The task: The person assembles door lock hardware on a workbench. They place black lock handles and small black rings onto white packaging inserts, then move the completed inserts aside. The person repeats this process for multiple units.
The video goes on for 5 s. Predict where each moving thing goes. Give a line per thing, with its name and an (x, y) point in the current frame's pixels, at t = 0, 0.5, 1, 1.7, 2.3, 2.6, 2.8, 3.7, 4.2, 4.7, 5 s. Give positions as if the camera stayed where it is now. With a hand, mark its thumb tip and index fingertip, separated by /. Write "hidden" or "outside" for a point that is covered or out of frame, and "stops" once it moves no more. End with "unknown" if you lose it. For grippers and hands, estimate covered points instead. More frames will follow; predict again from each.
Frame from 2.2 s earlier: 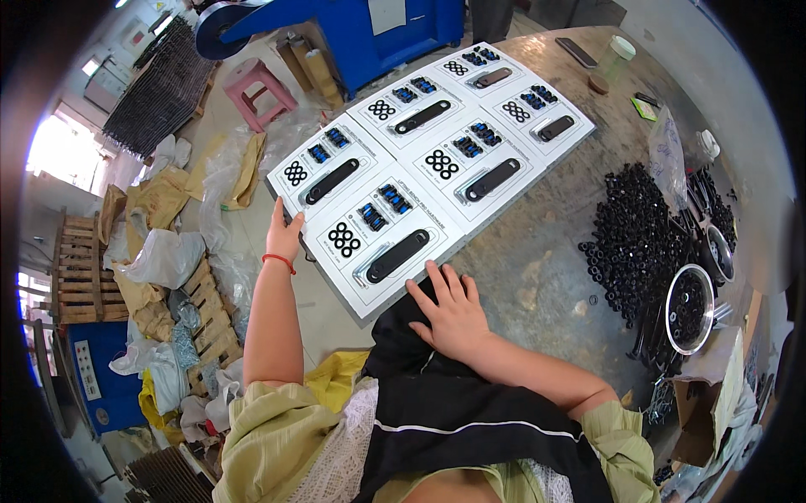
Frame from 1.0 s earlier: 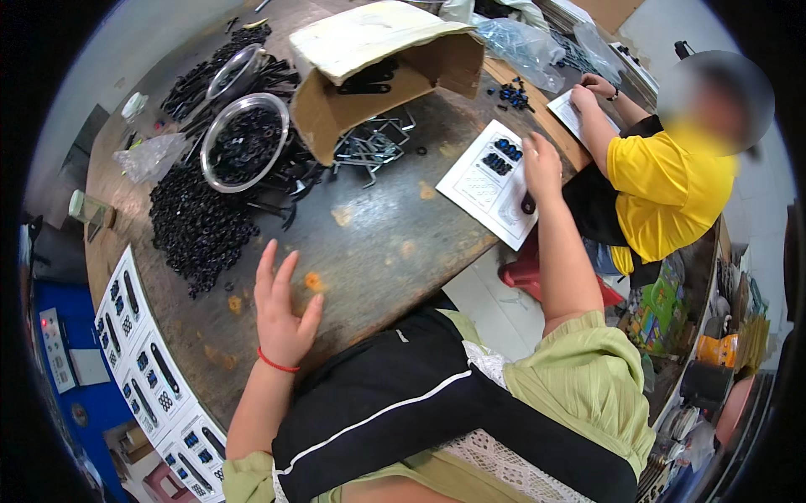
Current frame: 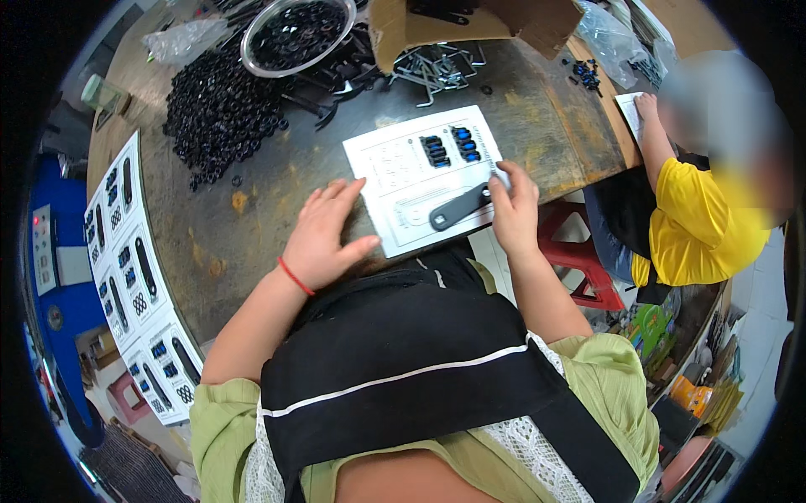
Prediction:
white printed packaging insert: (426, 179) (345, 203) (350, 210) stops
flat black lock handles: (461, 206) (370, 234) (370, 249) (370, 249) (370, 249) (370, 249) (370, 249) (369, 240) (369, 241) (328, 237) (361, 285)
silver hex key: hidden hidden hidden (361, 186) (325, 246) (320, 237) (322, 240) (328, 237) stops
left hand: (375, 242)/(359, 183) (278, 225)/(262, 201) (427, 112)/(413, 111) (293, 253)/(285, 240) (311, 257)/(298, 241) (308, 252)/(298, 240) (309, 252)/(299, 241) (314, 275)/(302, 238) (320, 271)/(308, 253) (327, 249)/(342, 256) (359, 286)/(353, 311)
right hand: (493, 183)/(501, 166) (429, 192)/(431, 171) (473, 110)/(466, 98) (348, 166)/(341, 163) (335, 245)/(327, 229) (326, 237)/(331, 227) (332, 237)/(337, 228) (382, 248)/(377, 226) (387, 249)/(380, 226) (353, 256)/(347, 234) (384, 282)/(348, 267)

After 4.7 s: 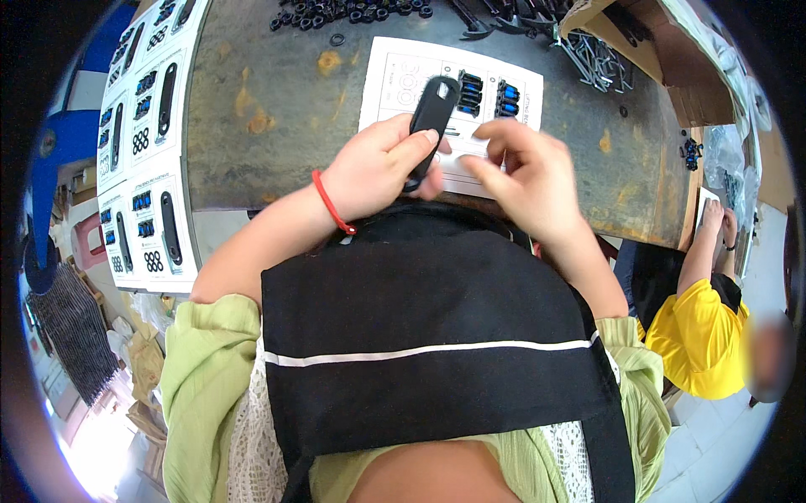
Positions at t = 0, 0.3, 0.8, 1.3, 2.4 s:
flat black lock handles: (428, 128) (439, 201) (454, 153) (449, 151) (445, 138)
left hand: (437, 139)/(444, 157) (448, 202)/(421, 227) (373, 134)/(357, 124) (358, 123)/(349, 112) (386, 142)/(383, 90)
right hand: (467, 165)/(476, 137) (476, 212)/(453, 174) (482, 176)/(485, 147) (479, 169)/(481, 144) outside

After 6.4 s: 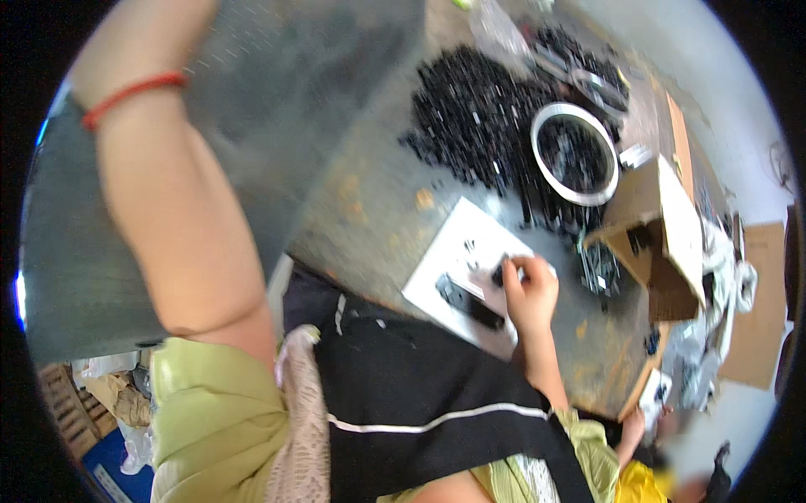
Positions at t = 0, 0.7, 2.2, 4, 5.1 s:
white printed packaging insert: (472, 277) (472, 277) (472, 277) (472, 277) (450, 243)
flat black lock handles: (471, 303) (471, 303) (471, 303) (471, 303) (446, 269)
silver hex key: hidden hidden (476, 265) (476, 265) (426, 238)
silver hex key: hidden hidden (474, 268) (474, 268) (427, 243)
handful of small black rings: (501, 270) (503, 311) (488, 237) (492, 234) (429, 202)
large gray perforated sheet: (252, 138) (195, 146) (283, 113) stops
left hand: outside (149, 29)/(137, 45) (478, 206)/(474, 199) (463, 263)/(477, 240) (354, 209)/(383, 194)
right hand: (505, 266)/(511, 266) (511, 303)/(512, 303) (503, 239)/(507, 240) (479, 275)/(492, 254) (501, 279)/(517, 252)

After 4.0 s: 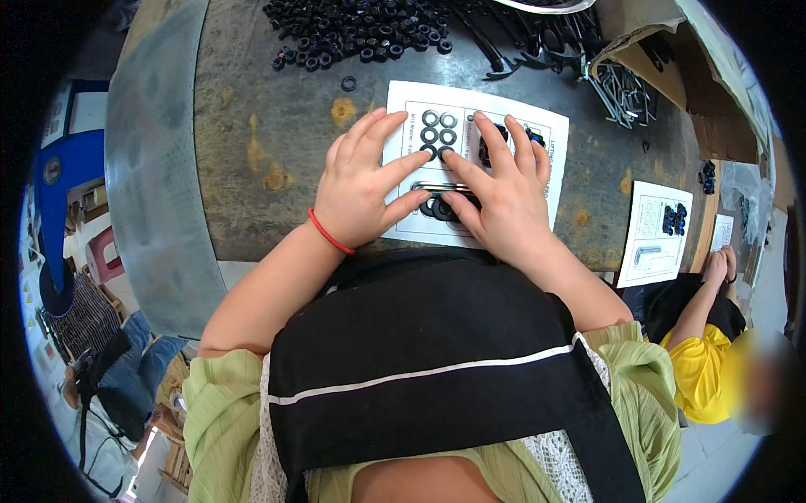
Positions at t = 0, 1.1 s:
white printed packaging insert: (471, 163) (408, 148)
flat black lock handles: (451, 207) (411, 196)
silver hex key: (441, 185) (347, 207)
silver hex key: (441, 190) (351, 213)
handful of small black rings: (438, 135) (314, 169)
left hand: (420, 194)/(421, 155) (240, 254)/(266, 193)
right hand: (450, 198)/(452, 161) (476, 205)/(485, 150)

